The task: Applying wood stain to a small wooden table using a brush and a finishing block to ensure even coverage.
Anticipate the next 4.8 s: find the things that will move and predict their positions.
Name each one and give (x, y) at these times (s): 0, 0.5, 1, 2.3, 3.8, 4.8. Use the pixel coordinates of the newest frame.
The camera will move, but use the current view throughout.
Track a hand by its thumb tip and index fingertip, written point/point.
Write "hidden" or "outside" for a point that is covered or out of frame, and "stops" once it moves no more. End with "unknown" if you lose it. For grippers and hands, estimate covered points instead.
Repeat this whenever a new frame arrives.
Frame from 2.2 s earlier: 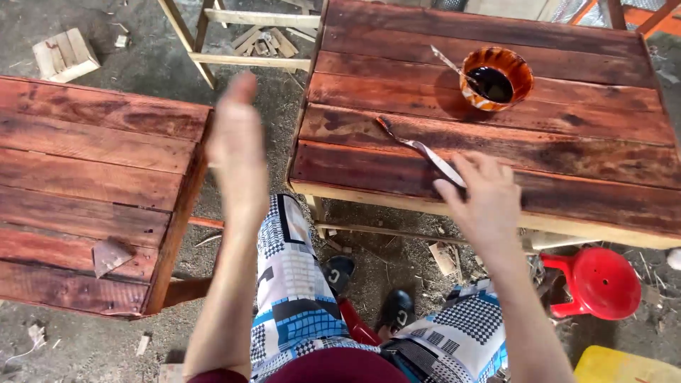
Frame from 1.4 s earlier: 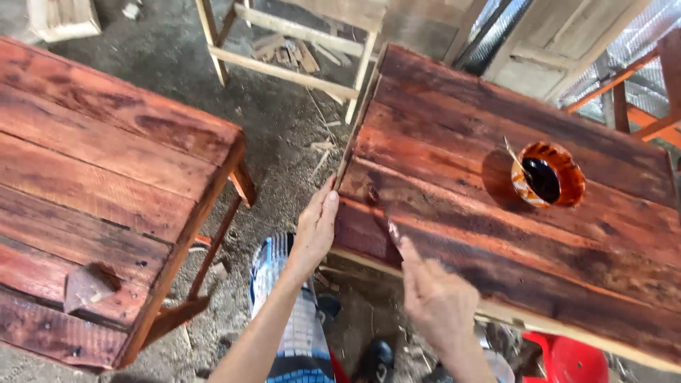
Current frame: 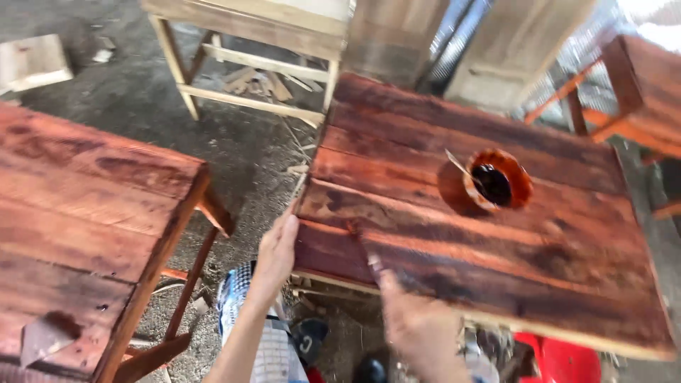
white-handled toothbrush: (372, 259) (475, 292) (525, 306) (584, 286) (548, 219) (520, 218)
left hand: (292, 215)/(297, 201) (294, 215)/(298, 199) (294, 215)/(297, 202) (297, 214)/(275, 186) (475, 147)/(469, 151) (437, 146)/(444, 150)
right hand: (401, 298)/(394, 265) (475, 340)/(486, 303) (514, 344)/(517, 313) (582, 319)/(581, 300) (569, 207)/(552, 227) (530, 237)/(531, 228)

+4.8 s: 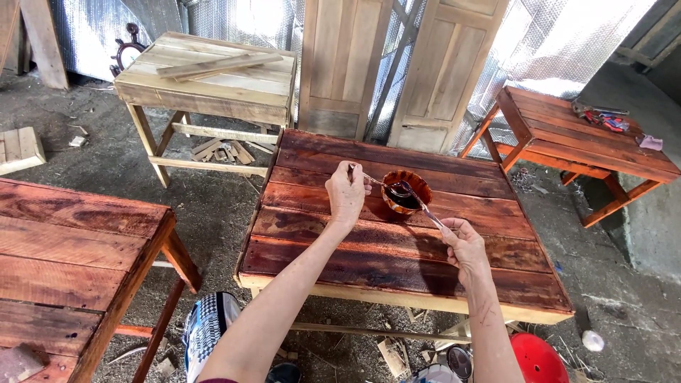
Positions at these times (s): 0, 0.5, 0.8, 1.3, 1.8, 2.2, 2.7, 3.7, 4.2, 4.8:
white-handled toothbrush: (428, 212) (427, 213) (429, 215) (433, 215) (430, 221) (433, 267) (453, 270) (419, 270) (409, 278) (486, 279)
left hand: (357, 166)/(363, 169) (350, 170)/(357, 172) (350, 171)/(357, 173) (348, 172)/(356, 175) (350, 175)/(357, 177) (365, 177)/(345, 171) (282, 197)/(272, 179) (231, 245)/(258, 242) stops
right hand: (442, 227)/(443, 222) (440, 231)/(436, 227) (440, 228)/(430, 227) (443, 232)/(427, 232) (438, 244)/(436, 242) (452, 290)/(451, 288) (469, 298)/(461, 287) (444, 301)/(435, 284) (434, 297)/(436, 302) (478, 319)/(481, 284)

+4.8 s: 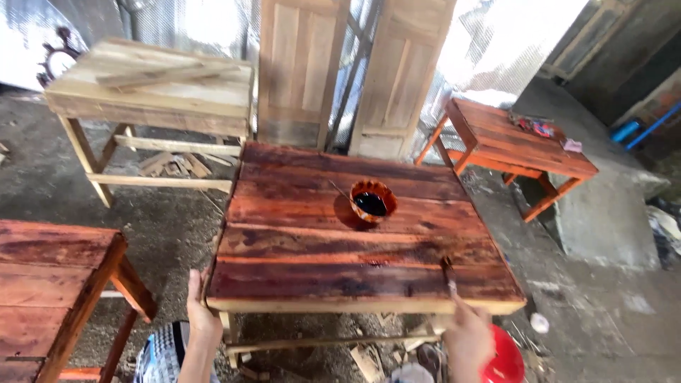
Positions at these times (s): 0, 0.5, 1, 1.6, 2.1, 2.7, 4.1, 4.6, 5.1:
white-handled toothbrush: (451, 283) (376, 290) (357, 280) (435, 268) (375, 265) (410, 281) (404, 286) (406, 278) (392, 270)
right hand: (447, 323)/(447, 289) (385, 329)/(382, 314) (378, 312)/(374, 294) (433, 289)/(430, 301) (401, 285)/(392, 282) (428, 309)/(422, 291) (400, 318)/(395, 299) (398, 284)/(394, 299) (385, 285)/(385, 280)

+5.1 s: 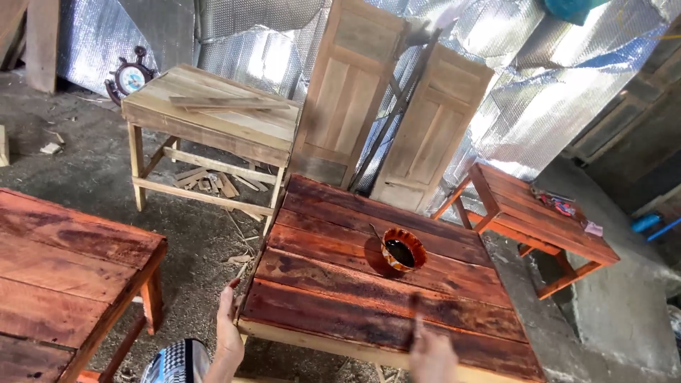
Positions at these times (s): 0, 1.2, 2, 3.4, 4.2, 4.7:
white-handled toothbrush: (417, 318) (308, 266) (303, 263) (457, 318) (271, 309) (299, 324)
left hand: (228, 288)/(241, 282) (224, 288)/(226, 284) (223, 287)/(231, 278) (228, 289)/(240, 280) stops
right hand: (410, 333)/(408, 328) (329, 277)/(323, 275) (326, 273)/(319, 271) (459, 349)/(455, 337) (276, 345)/(275, 338) (317, 351)/(312, 338)

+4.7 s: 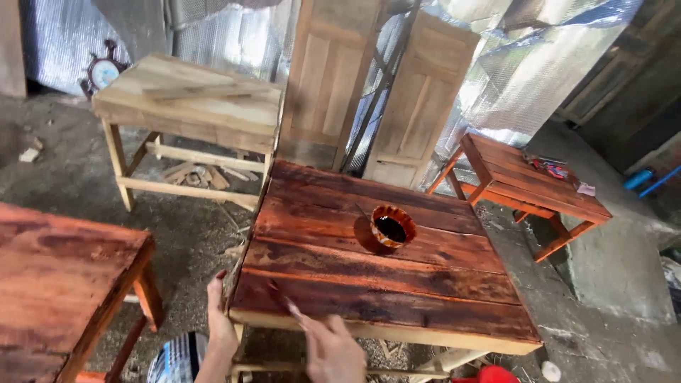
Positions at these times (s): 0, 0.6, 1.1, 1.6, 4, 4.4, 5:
white-handled toothbrush: (292, 306) (466, 316) (524, 319) (503, 311) (527, 364) (484, 370) (414, 329)
right hand: (312, 331)/(306, 319) (479, 347)/(474, 330) (523, 350)/(517, 341) (513, 336)/(508, 332) (518, 378)/(520, 372) outside/(484, 374) (426, 373)/(426, 355)

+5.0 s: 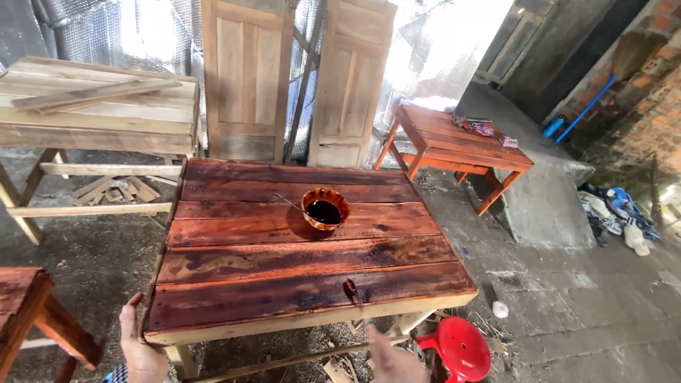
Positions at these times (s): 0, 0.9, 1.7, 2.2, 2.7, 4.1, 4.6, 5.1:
white-handled toothbrush: (360, 305) (405, 288) (383, 310) (334, 322) (346, 305) (200, 251) stops
left hand: (126, 306)/(142, 294) (129, 306)/(147, 295) (129, 306)/(147, 295) (133, 307)/(148, 297) (128, 347)/(119, 334) outside outside outside/(70, 379)
right hand: (375, 345)/(373, 327) (409, 321)/(409, 319) (389, 341)/(382, 326) (339, 339)/(351, 347) (356, 323)/(347, 305) unknown

